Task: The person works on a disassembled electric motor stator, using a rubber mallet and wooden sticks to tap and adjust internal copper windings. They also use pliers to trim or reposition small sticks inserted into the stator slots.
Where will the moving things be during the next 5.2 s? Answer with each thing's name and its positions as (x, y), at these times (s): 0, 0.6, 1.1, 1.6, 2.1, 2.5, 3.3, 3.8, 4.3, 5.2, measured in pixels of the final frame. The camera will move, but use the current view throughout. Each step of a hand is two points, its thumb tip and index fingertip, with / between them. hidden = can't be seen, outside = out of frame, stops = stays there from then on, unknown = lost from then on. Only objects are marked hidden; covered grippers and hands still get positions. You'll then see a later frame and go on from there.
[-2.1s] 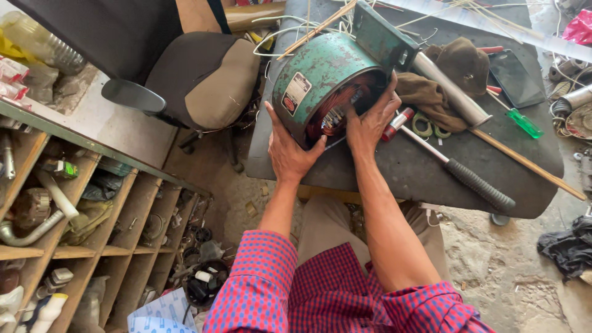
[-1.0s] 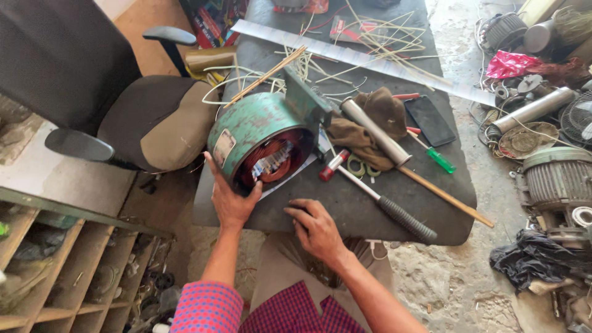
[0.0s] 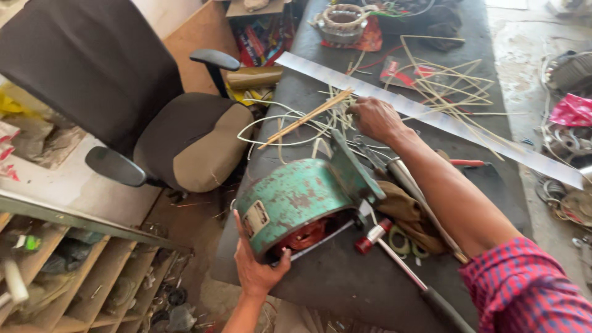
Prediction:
green motor stator housing: (301, 203) (311, 202) (304, 203) (305, 194) (303, 187) (303, 185) (305, 184) (301, 182) stops
bundle of thin wooden sticks: (307, 117) (291, 122) (440, 78) (439, 164) (411, 195) (397, 191) (396, 211) (395, 225) stops
tangle of white sleeving: (339, 111) (336, 125) (409, 149) (432, 230) (424, 251) (421, 248) (419, 251) (438, 289) stops
left hand: (288, 247)/(231, 212) (296, 247)/(235, 211) (293, 248)/(232, 216) (294, 243)/(233, 214) (293, 239)/(229, 211) (294, 239)/(228, 210) (292, 237)/(225, 209) (292, 236)/(225, 209) (289, 244)/(217, 230) (389, 240)/(380, 227)
right hand: (358, 117)/(348, 113) (326, 102)/(324, 106) (414, 109)/(407, 105) (425, 181)/(423, 169) (408, 201)/(420, 189) (405, 200)/(411, 188) (401, 201)/(400, 185) (442, 217)/(438, 204) (410, 227)/(413, 218) (408, 242)/(408, 225)

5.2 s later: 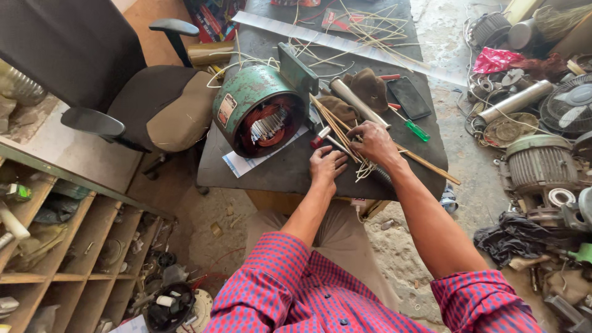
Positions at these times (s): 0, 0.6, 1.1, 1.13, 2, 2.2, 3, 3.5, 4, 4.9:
bundle of thin wooden sticks: (334, 127) (335, 127) (331, 126) (331, 126) (334, 140) (334, 140) (331, 132) stops
single wooden stick: hidden hidden hidden hidden (345, 135) (354, 141) (374, 145) (368, 160) (334, 181) (279, 129)
left hand: (338, 151)/(332, 146) (345, 150)/(344, 147) (345, 150)/(345, 147) (345, 150)/(345, 147) (344, 150)/(344, 148) (345, 151)/(344, 148) (349, 144)/(344, 143) (331, 143)/(325, 137) (330, 164)/(339, 162) (295, 208)/(303, 204)
right hand: (350, 146)/(349, 135) (350, 142)/(349, 136) (351, 144)/(346, 139) (351, 144)/(347, 138) (365, 149)/(360, 142) (377, 159)/(374, 151) (421, 185)/(422, 173) (412, 199)/(415, 188) (355, 202)/(356, 181) (282, 133)/(281, 125)

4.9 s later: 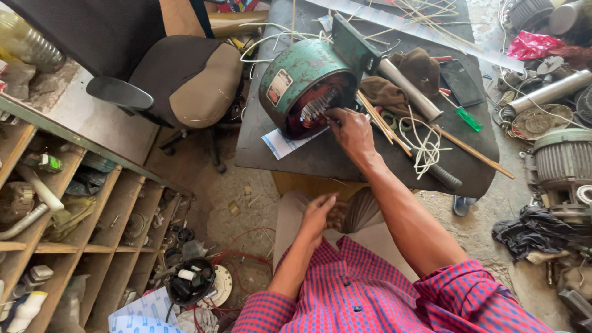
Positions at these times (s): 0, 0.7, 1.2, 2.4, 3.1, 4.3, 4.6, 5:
green motor stator housing: (310, 85) (310, 85) (310, 85) (313, 72) (312, 77) (315, 78) (317, 78) (320, 81)
single wooden stick: (326, 116) (324, 113) hidden (328, 114) (331, 117) (333, 116) (340, 122) (343, 125)
left hand: (331, 198)/(337, 194) (318, 218)/(327, 213) (295, 124)/(242, 80) (307, 117)/(267, 57) (307, 119)/(268, 60) (310, 118)/(271, 61) stops
right hand: (329, 120)/(328, 111) (339, 130)/(326, 112) (340, 132)/(327, 110) (337, 124)/(327, 100) (337, 126)/(343, 131) (336, 120)/(336, 131) (353, 134)/(355, 130) (356, 140)/(356, 127)

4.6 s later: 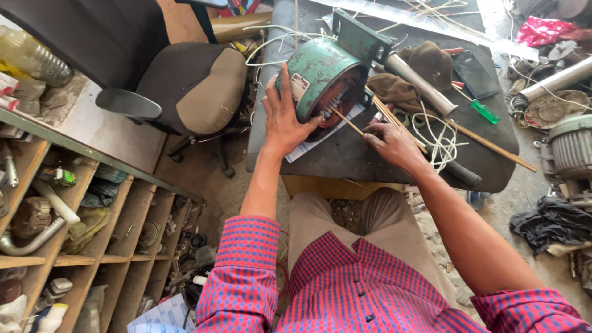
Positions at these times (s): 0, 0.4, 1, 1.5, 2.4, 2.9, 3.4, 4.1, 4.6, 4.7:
single wooden stick: (350, 123) (353, 126) (365, 140) (364, 141) (371, 166) (380, 175) (363, 174) (354, 168) (360, 153) (357, 153)
red-handled pliers: (453, 65) (453, 65) (453, 65) (453, 65) (453, 65) (453, 65) (443, 76) (510, 2) (521, 186) (480, 194)
left hand: (320, 122)/(280, 66) (323, 123)/(282, 67) (352, 151)/(347, 144) (356, 131)/(364, 134) (366, 157)/(376, 160) (356, 169)/(365, 161) (338, 168)/(349, 165) (332, 168)/(337, 162) (323, 160)/(337, 154) (323, 160)/(335, 155)
right hand: (363, 135)/(364, 130) (367, 140)/(366, 127) (387, 165)/(385, 151) (391, 172)/(388, 162) (398, 200)/(395, 190) (454, 68)/(443, 65) (428, 67)/(430, 65) (509, 37)/(502, 40) (512, 217)/(493, 203) (467, 227)/(453, 199)

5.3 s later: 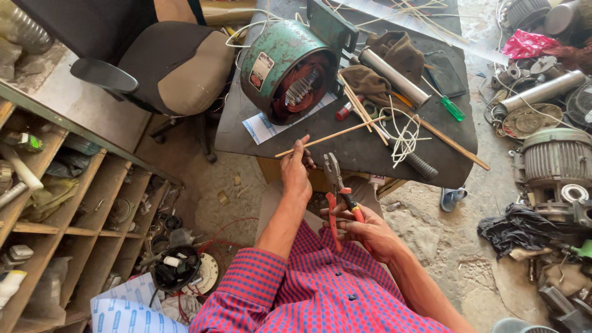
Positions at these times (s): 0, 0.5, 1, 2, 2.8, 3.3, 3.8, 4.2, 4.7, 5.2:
single wooden stick: (329, 137) (330, 137) (333, 136) (338, 134) (342, 125) (318, 134) (311, 139) (320, 140) (322, 120) (309, 106)
red-handled pliers: (340, 196) (329, 173) (336, 164) (341, 161) (347, 147) (349, 144) (360, 148) (364, 107) (370, 92) (370, 92)
left hand: (297, 142)/(308, 138) (300, 143)/(314, 138) (300, 141)/(313, 138) (307, 137)/(314, 135) (315, 128)/(321, 125) (319, 127)/(324, 123) (314, 134)/(321, 131) (326, 138)/(326, 133) (332, 125)/(334, 123) (320, 117)/(328, 120)
right hand: (344, 225)/(336, 212) (328, 201)/(323, 189) (336, 191)/(331, 179) (339, 187)/(334, 172) (345, 169)/(351, 159) (347, 166)/(352, 167) (362, 162)/(361, 169) (370, 133)/(378, 106) (334, 136)/(334, 129) (327, 128)/(323, 117)

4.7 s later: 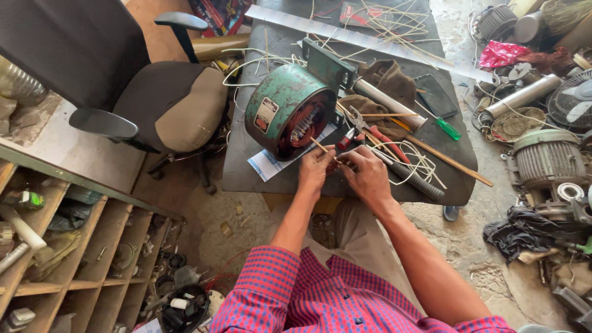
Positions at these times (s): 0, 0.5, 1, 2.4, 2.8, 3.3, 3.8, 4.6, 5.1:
tangle of white sleeving: (414, 165) (414, 165) (414, 165) (414, 165) (420, 165) (418, 165) (424, 173) (427, 157) (427, 157)
single wooden stick: (326, 151) (311, 137) (311, 132) (320, 140) stops
red-headed mallet with black grip: (390, 163) (390, 163) (390, 163) (393, 155) (395, 140) (402, 179) (429, 154) (393, 96) (382, 74)
left hand: (333, 151)/(335, 148) (321, 144)/(328, 145) (317, 140)/(326, 142) (314, 138)/(324, 140) (315, 138)/(324, 140) (310, 151)/(317, 150) (338, 165)/(336, 159) (408, 201)/(414, 165) (363, 163)/(352, 125)
right hand: (340, 166)/(339, 158) (331, 157)/(326, 147) (328, 152)/(323, 142) (410, 177)/(407, 149) (414, 146)/(404, 135) (421, 193)/(406, 178) (457, 163)/(436, 154) (390, 108)/(402, 68) (403, 77)/(417, 59)

